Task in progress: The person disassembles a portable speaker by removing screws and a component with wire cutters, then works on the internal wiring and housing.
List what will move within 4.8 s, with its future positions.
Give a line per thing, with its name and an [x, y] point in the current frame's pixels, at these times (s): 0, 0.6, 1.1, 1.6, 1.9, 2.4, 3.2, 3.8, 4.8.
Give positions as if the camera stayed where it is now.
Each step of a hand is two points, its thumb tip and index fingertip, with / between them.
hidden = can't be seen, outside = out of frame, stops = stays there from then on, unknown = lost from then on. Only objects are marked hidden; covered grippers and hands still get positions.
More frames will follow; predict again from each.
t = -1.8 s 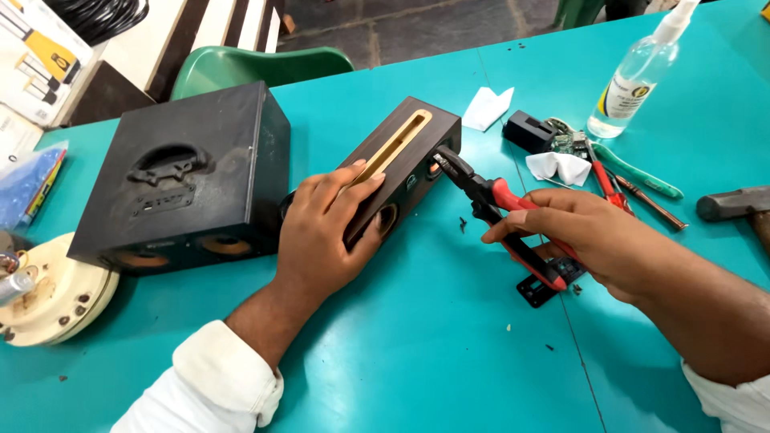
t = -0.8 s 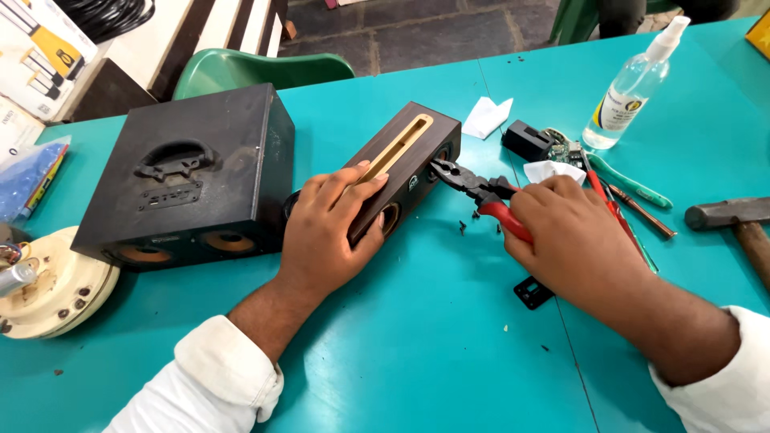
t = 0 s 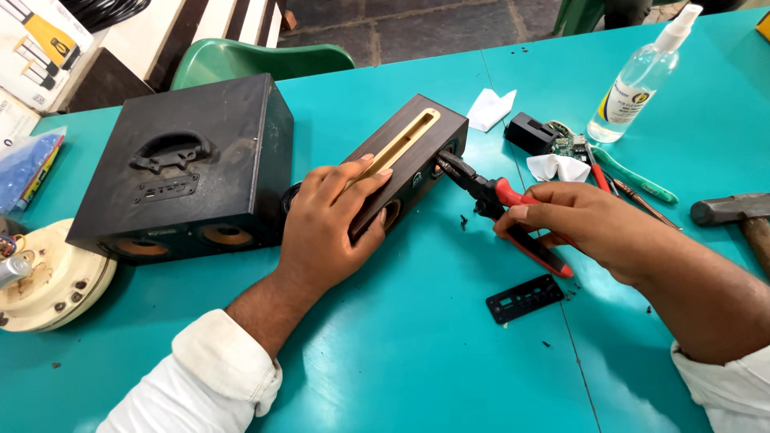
red and black pliers: [499, 204] [501, 202] [499, 205] [501, 202] [498, 188] [539, 165] [499, 205] [505, 199] [506, 178]
right hand: [515, 207]/[503, 230] [513, 214]/[508, 232] [510, 213]/[506, 237] [510, 220]/[518, 238] [515, 226]/[528, 212] [541, 193]/[571, 196] [521, 202]/[501, 231] [528, 203]/[512, 208] [516, 210]/[527, 191]

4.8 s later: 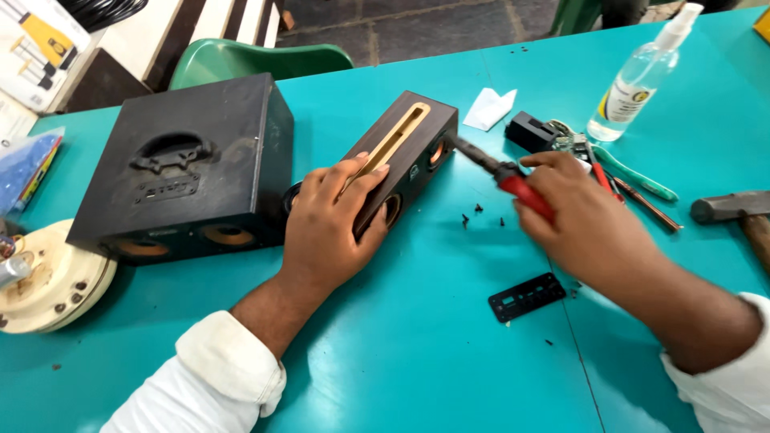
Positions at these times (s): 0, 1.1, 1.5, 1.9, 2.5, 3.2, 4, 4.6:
red and black pliers: [508, 178] [496, 207] [495, 208] [493, 187] [496, 204] [495, 200] [502, 190] [492, 189]
right hand: [518, 210]/[529, 191] [520, 217]/[493, 214] [516, 213]/[502, 222] [515, 230]/[527, 212] [508, 220]/[505, 234] [509, 235]/[526, 232] [518, 223]/[512, 220] [525, 238]/[510, 211]

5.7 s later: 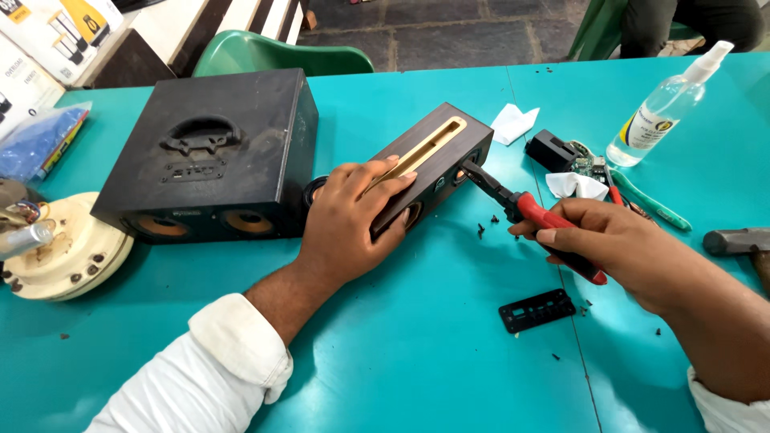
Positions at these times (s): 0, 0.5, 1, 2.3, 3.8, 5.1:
red and black pliers: [525, 213] [522, 210] [527, 198] [560, 201] [586, 181] [586, 181]
small brown wooden speaker: [415, 171] [421, 172] [419, 172] [425, 175] [432, 180] [437, 178]
left hand: [403, 215]/[408, 177] [406, 215]/[412, 177] [407, 216]/[412, 178] [411, 217]/[414, 180] [418, 228]/[426, 187] [419, 234]/[428, 195]
right hand: [539, 230]/[528, 236] [530, 236]/[525, 238] [543, 252]/[539, 224] [574, 248]/[583, 233] [475, 185]/[474, 188] [479, 188]/[474, 192]

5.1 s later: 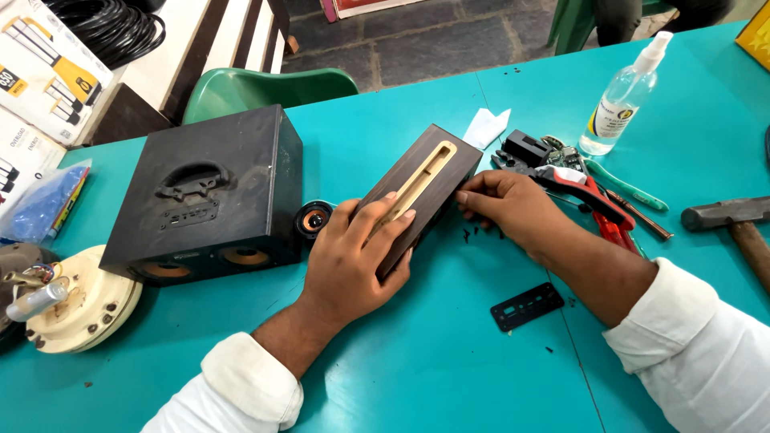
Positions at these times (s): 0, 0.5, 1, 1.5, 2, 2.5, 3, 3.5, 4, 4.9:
red and black pliers: [558, 184] [558, 184] [558, 184] [558, 184] [558, 184] [551, 180] [577, 151] [513, 237] [523, 229] [653, 133]
small brown wooden speaker: [416, 195] [418, 192] [419, 192] [418, 194] [424, 188] [433, 183] [421, 183] [408, 182] [411, 182] [422, 197]
black plastic port panel: [527, 307] [527, 307] [527, 307] [527, 307] [527, 307] [527, 307] [527, 307] [527, 307] [527, 307] [583, 246]
left hand: [405, 250]/[409, 213] [406, 250]/[409, 213] [406, 252]/[411, 214] [404, 246]/[407, 210] [399, 237]/[402, 201] [419, 233]/[399, 195] [429, 213]/[427, 163] [423, 213]/[420, 169] [423, 208]/[420, 165] [566, 278]/[553, 250]
right hand: [461, 196]/[457, 200] [461, 194]/[461, 203] [461, 195]/[464, 202] [465, 205]/[466, 196] [567, 149]/[577, 150] [532, 204]/[554, 182] [556, 169]/[580, 171] [506, 235]/[501, 244] [530, 222]/[507, 235] [607, 151]/[584, 136]

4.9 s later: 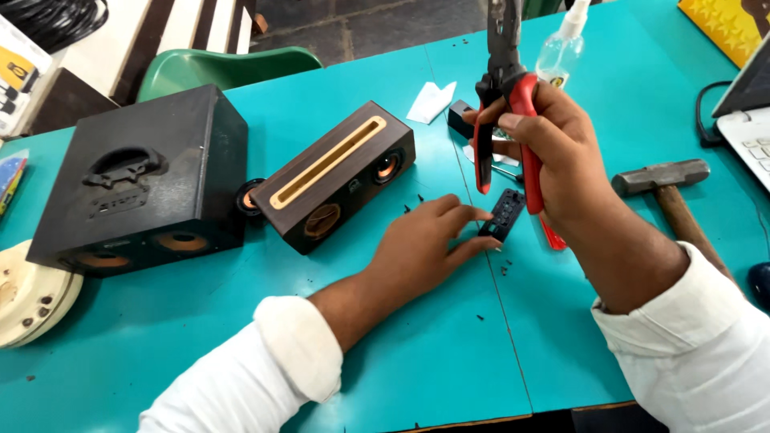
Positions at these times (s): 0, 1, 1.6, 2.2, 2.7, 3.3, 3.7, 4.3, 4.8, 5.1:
red and black pliers: [505, 94] [510, 85] [503, 90] [427, 200] [411, 220] [415, 219] [415, 228] [416, 216] [414, 222] [421, 229]
black plastic port panel: [503, 216] [482, 200] stops
left hand: [492, 249]/[483, 223] [477, 342]/[522, 298] [488, 329]/[529, 261] [366, 192]/[351, 152] [357, 185]/[345, 144] [382, 201]/[392, 152] [411, 212]/[430, 183] [411, 210]/[425, 182] [423, 228]/[427, 191] [419, 222]/[411, 203]
right hand: [514, 120]/[495, 107] [519, 113]/[502, 93] [514, 115]/[500, 98] [457, 201]/[447, 212] [441, 223]/[432, 230] [432, 223]/[431, 232] [431, 217]/[439, 238] [449, 271]/[454, 198] [440, 237]/[473, 198] [430, 229]/[436, 258]

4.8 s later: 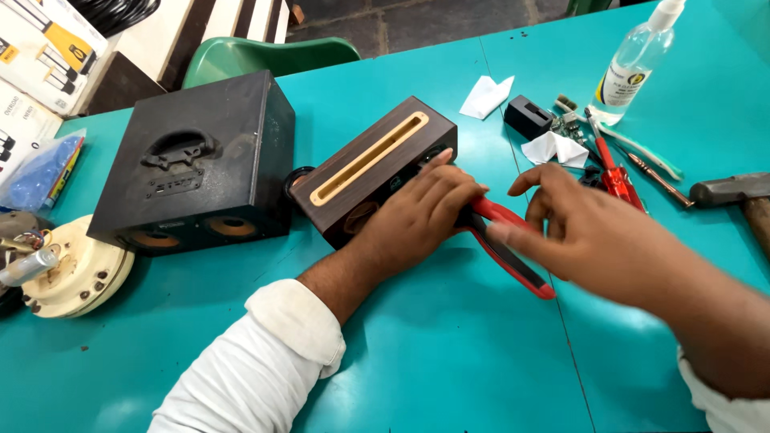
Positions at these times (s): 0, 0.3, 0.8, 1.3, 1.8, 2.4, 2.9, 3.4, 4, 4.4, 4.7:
red and black pliers: [481, 216] [483, 226] [477, 222] [482, 235] [483, 233] [473, 258] [490, 192] [522, 202] [534, 156] [525, 168] [524, 171]
small brown wooden speaker: [374, 170] [371, 172] [365, 174] stops
left hand: [472, 224]/[480, 185] [468, 218]/[464, 197] [466, 220]/[482, 177] [460, 216]/[471, 204] [460, 225]/[487, 204] [457, 223]/[459, 217] [403, 177]/[427, 164] [391, 182]/[410, 170] [411, 187]/[405, 176] stops
right hand: [492, 234]/[525, 195] [480, 225]/[481, 256] [485, 267]/[500, 204] [477, 226]/[484, 224] [482, 258]/[511, 228] [464, 248]/[466, 254] [492, 244]/[520, 193] [557, 230]/[553, 192] [540, 200]/[568, 153] [533, 210]/[554, 157] [532, 214]/[554, 166]

